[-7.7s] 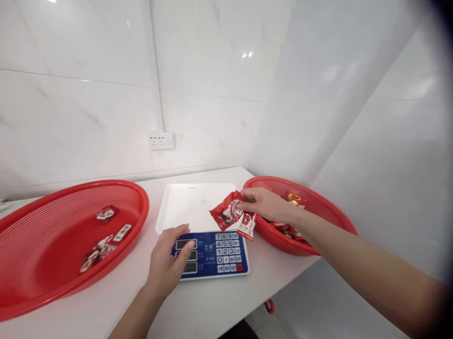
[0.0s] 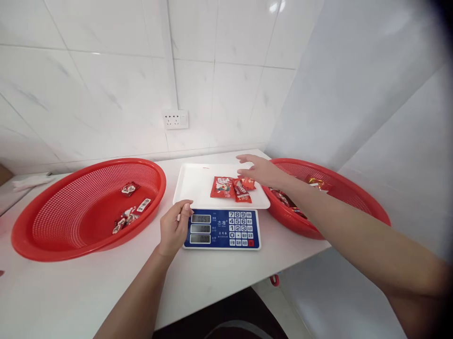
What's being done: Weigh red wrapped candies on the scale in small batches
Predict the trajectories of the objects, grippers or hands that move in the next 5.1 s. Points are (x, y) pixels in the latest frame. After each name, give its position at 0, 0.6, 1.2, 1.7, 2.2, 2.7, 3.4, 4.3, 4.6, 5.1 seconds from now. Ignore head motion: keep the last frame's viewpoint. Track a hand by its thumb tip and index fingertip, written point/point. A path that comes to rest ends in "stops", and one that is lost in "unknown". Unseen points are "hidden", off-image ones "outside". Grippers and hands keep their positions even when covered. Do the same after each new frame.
dark red and white candy packet: hidden hidden hidden (290, 182) (274, 180) (256, 179) (252, 187) (255, 189) (257, 192) (246, 180)

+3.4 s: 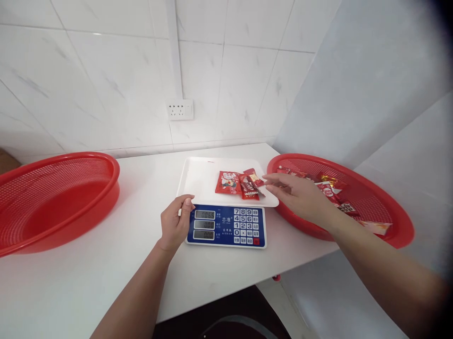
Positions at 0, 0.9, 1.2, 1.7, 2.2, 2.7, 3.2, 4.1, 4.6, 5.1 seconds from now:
large red cartoon-face candy packet: (228, 183) (228, 183) (228, 183) (228, 183) (228, 183) (228, 183) (228, 183) (228, 183) (229, 181) (196, 186)
dark red and white candy packet: (260, 184) (262, 186) (265, 189) (253, 176) (251, 180) (249, 184) (247, 187) stops
red plastic basket: (53, 201) (53, 201) (53, 201) (53, 201) (53, 201) (53, 201) (53, 201) (87, 194) (106, 189) (106, 189)
left hand: (187, 201)/(193, 198) (188, 201)/(193, 198) (189, 201)/(194, 198) (188, 201)/(193, 199) (188, 201)/(193, 198) (186, 200)/(192, 198) (156, 188)/(162, 185) (140, 200)/(130, 191) (231, 195)/(230, 173) (170, 165)/(168, 157)
right hand: (269, 184)/(260, 179) (269, 190)/(262, 187) (264, 194)/(256, 186) (250, 180)/(246, 171) (243, 187)/(239, 166) (247, 183)/(242, 171) (281, 218)/(275, 224) (279, 216)/(270, 221) stops

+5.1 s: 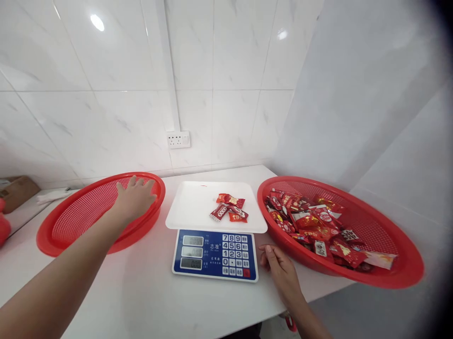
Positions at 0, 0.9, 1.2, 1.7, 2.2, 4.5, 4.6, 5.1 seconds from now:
large red cartoon-face candy packet: (182, 210) (108, 219) stops
red candy with yellow patch: (235, 202) (235, 202) (235, 202) (235, 202) (221, 195) hidden hidden hidden
left hand: (160, 191)/(160, 184) (176, 198)/(179, 189) (224, 203)/(228, 199) (181, 192)/(183, 191) (213, 199)/(224, 195) (182, 240)/(184, 231) (183, 240)/(184, 232) (182, 236)/(185, 231)
right hand: (265, 246)/(258, 250) (263, 247)/(256, 251) (265, 247)/(258, 251) (264, 247)/(256, 252) (267, 247)/(257, 250) (277, 229)/(281, 206) (274, 228)/(280, 205) (287, 223)/(285, 216)

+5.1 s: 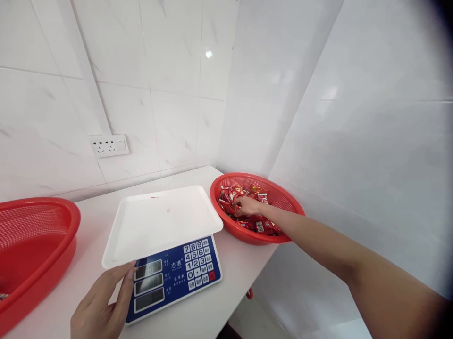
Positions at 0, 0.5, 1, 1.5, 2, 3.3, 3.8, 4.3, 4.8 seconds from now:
plain red candy packet: hidden (227, 201) (228, 188) (173, 213) stops
red packet with white spots: hidden hidden (240, 196) (202, 198) hidden hidden hidden hidden hidden
left hand: (131, 275)/(134, 266) (130, 275)/(133, 264) (125, 276)/(130, 267) (122, 276)/(127, 265) (126, 275)/(131, 266) stops
right hand: (237, 215)/(234, 209) (232, 208)/(233, 202) (238, 190)/(235, 190) (199, 193)/(194, 186) (233, 215)/(231, 217) unknown

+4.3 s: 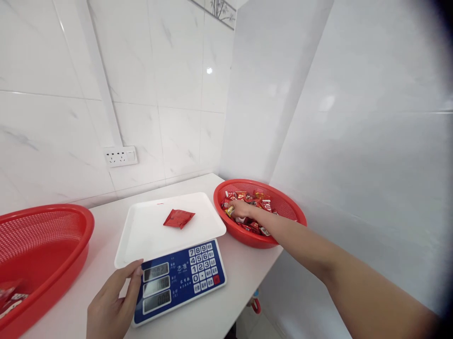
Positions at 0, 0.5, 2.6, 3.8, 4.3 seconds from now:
small yellow candy: hidden (223, 188) (190, 208) stops
slim red candy packet: hidden hidden hidden (212, 189) (252, 202)

